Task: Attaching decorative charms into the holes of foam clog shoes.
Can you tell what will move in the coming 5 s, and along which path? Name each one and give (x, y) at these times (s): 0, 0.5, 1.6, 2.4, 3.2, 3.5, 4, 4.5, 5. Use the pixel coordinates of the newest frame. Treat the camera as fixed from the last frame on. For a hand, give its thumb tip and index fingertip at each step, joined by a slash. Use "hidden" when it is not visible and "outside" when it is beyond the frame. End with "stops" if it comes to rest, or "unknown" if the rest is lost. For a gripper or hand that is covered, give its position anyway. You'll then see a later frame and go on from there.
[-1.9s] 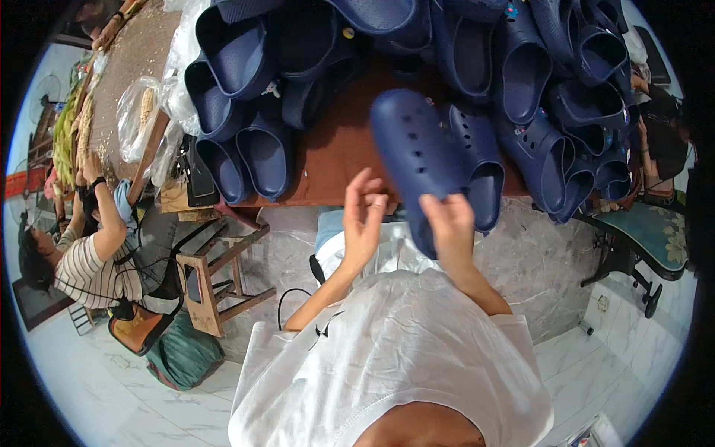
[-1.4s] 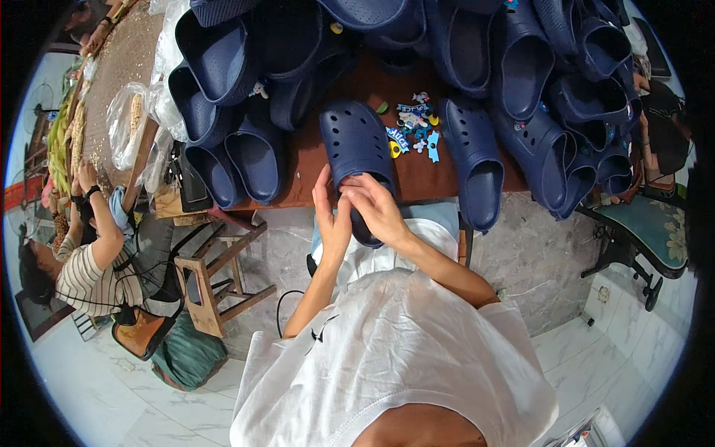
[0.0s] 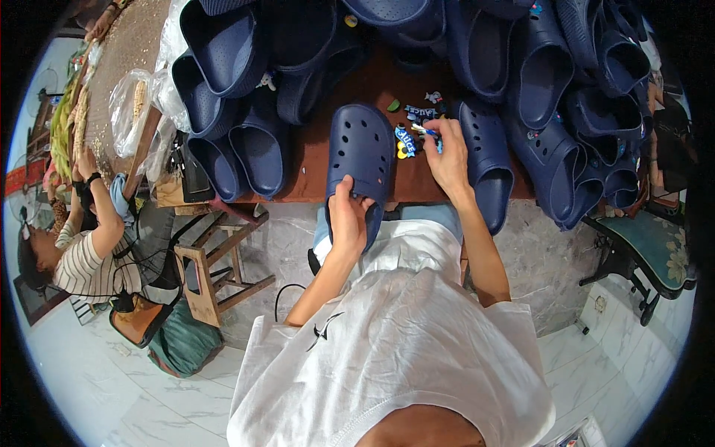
navy foam clog: (360, 168) (362, 176) hidden (364, 200) (363, 201) (363, 202) (360, 202) (364, 195) (359, 194)
white cartoon puppy charm: (426, 132) (403, 135) (385, 147) (385, 160) (385, 163) (384, 164) (384, 162) (385, 154) (373, 153)
left hand: (346, 175)/(357, 170) (360, 201)/(365, 177) unknown
right hand: (431, 138)/(431, 127) (410, 140)/(406, 129) (391, 148)/(391, 137) (390, 162)/(393, 153) (392, 163)/(388, 154) (392, 164)/(387, 155) (404, 165)/(397, 153) (397, 166)/(398, 145) (435, 168)/(434, 155)

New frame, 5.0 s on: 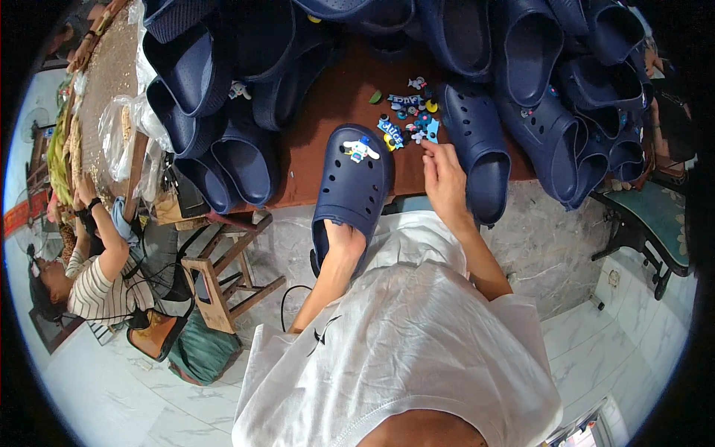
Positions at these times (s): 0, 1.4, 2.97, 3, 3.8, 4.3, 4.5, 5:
navy foam clog: (351, 192) (353, 189) (356, 178) stops
white cartoon puppy charm: (360, 149) (365, 144) (379, 133) stops
yellow heart charm: (389, 142) (400, 139) (384, 185) stops
left hand: (332, 189)/(349, 173) (333, 184)/(349, 168) (376, 200)/(372, 180) (378, 201)/(373, 180) (378, 196)/(371, 181) (377, 200)/(374, 182) stops
right hand: (425, 158)/(423, 144) (402, 144)/(405, 136) (392, 181)/(387, 177) (392, 182)/(388, 177) (383, 186)/(385, 181) (384, 195)/(383, 172) stops

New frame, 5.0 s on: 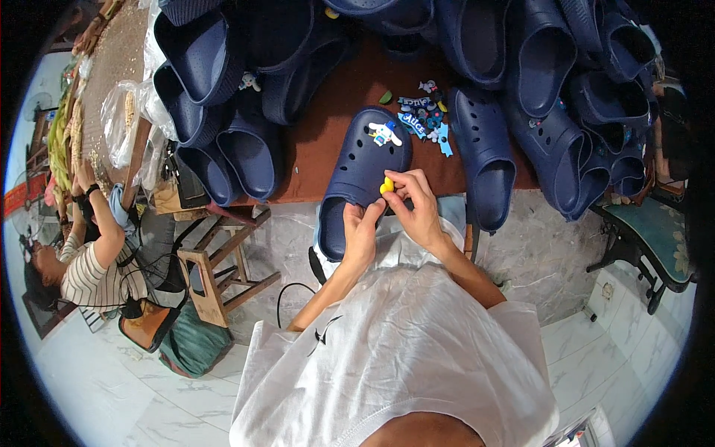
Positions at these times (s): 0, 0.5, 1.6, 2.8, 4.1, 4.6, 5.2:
white cartoon puppy charm: (384, 133) (384, 133) (397, 151) hidden hidden (400, 144) (380, 128)
yellow heart charm: (387, 186) (386, 184) (382, 201) (393, 209) (391, 200) (382, 194) (378, 183)
blue Alice banner charm: (412, 124) (412, 124) (405, 139) (372, 175) (376, 161) (362, 156) (344, 148)
left hand: (380, 202)/(379, 183) (357, 188)/(362, 172) (343, 182)/(353, 174) (379, 175)/(377, 168) (379, 181)/(379, 166) (360, 171)/(362, 165) (343, 158)/(355, 152)
right hand: (389, 194)/(388, 174) (421, 158)/(422, 140) (423, 148)/(428, 144) (396, 183)/(387, 169) (397, 162)/(393, 149) (442, 153)/(437, 139) (386, 204)/(407, 164)

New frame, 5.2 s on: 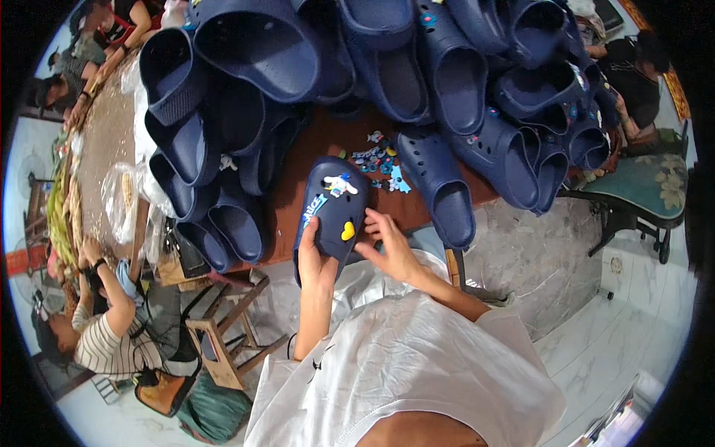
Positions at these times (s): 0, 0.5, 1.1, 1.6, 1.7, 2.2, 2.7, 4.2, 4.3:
navy foam clog: (331, 218) (370, 185) (559, 20) outside outside outside outside hidden hidden
navy foam clog: (437, 184) (437, 184) (437, 184) (437, 184) (437, 184) (437, 187) (360, 217) (325, 211) (324, 209)
white cartoon puppy charm: (340, 184) (375, 143) outside hidden hidden hidden hidden hidden hidden
yellow heart charm: (347, 231) (390, 201) (582, 7) hidden hidden hidden hidden hidden hidden
blue Alice banner charm: (314, 208) (345, 177) outside hidden hidden hidden hidden hidden hidden
left hand: (313, 216)/(324, 210) (341, 206)/(360, 194) (383, 245)/(388, 237) (404, 229)/(408, 216) (409, 230)/(413, 217) (387, 237)/(389, 224) (362, 248)/(332, 220) (308, 231)/(296, 215) (316, 239)/(305, 223)
right hand: (359, 249)/(369, 209) (369, 258)/(385, 227) (562, 52)/(560, 46) (555, 41)/(547, 34) (540, 81)/(538, 69) (464, 186)/(462, 169) (391, 221)/(386, 202) (383, 164)/(377, 156) (401, 156)/(395, 149)

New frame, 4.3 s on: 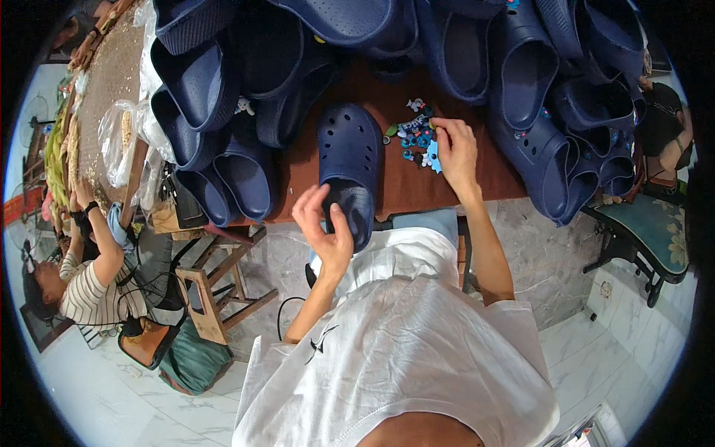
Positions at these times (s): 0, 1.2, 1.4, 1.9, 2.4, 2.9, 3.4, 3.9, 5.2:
navy foam clog: (349, 173) (356, 177) (356, 176) (357, 178) (357, 178) (357, 180) (357, 177) (359, 178) (361, 202)
blue flower charm: hidden (422, 142) (402, 169) (386, 178) (385, 179) (382, 181) (379, 176) (380, 177) (391, 219)
blue Alice banner charm: (432, 156) (432, 156) (432, 156) (432, 156) (432, 156) (432, 156) (430, 153) (441, 151) (399, 180)
left hand: (334, 205)/(325, 186) (373, 185)/(374, 170) (376, 186)/(377, 174) (377, 189)/(375, 178) (379, 191)/(379, 185) (379, 192)/(382, 187) (367, 188)/(367, 177) (333, 166)/(352, 151) (376, 226)/(371, 200)
right hand: (439, 130)/(434, 122) (428, 150)/(434, 145) (406, 171)/(410, 164) (390, 177)/(389, 169) (387, 179)/(387, 172) (384, 181)/(387, 174) (432, 166)/(435, 152) (449, 161)/(447, 148) (410, 187)/(414, 179)

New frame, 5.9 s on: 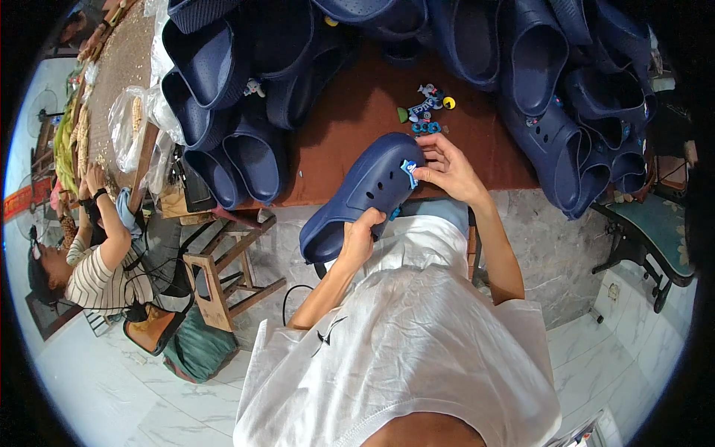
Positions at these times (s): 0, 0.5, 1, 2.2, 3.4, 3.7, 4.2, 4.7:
navy foam clog: (363, 196) (362, 205) (361, 192) (376, 180) (378, 183) (380, 184) (378, 184) (391, 185)
blue flower charm: (394, 213) (382, 223) (375, 205) (398, 192) hidden hidden hidden (426, 199)
blue Alice banner charm: (409, 172) (388, 177) (377, 163) (394, 146) hidden hidden hidden (433, 142)
small round blue charm: hidden (406, 139) (406, 139) hidden (402, 183) (407, 182) (405, 179) (397, 167)
left hand: (377, 215)/(381, 201) (353, 209)/(361, 193) (338, 197)/(351, 185) (353, 189)/(369, 174) (404, 203)/(410, 195) (409, 204)/(412, 198) (408, 201)/(408, 195) (406, 196)/(406, 177)
right hand: (414, 173)/(414, 144) (400, 176)/(406, 152) (417, 153)/(416, 138) (424, 146)/(423, 135) (409, 183)/(407, 176) (410, 184)/(415, 181) (408, 180)/(416, 178) (419, 164)/(414, 157)

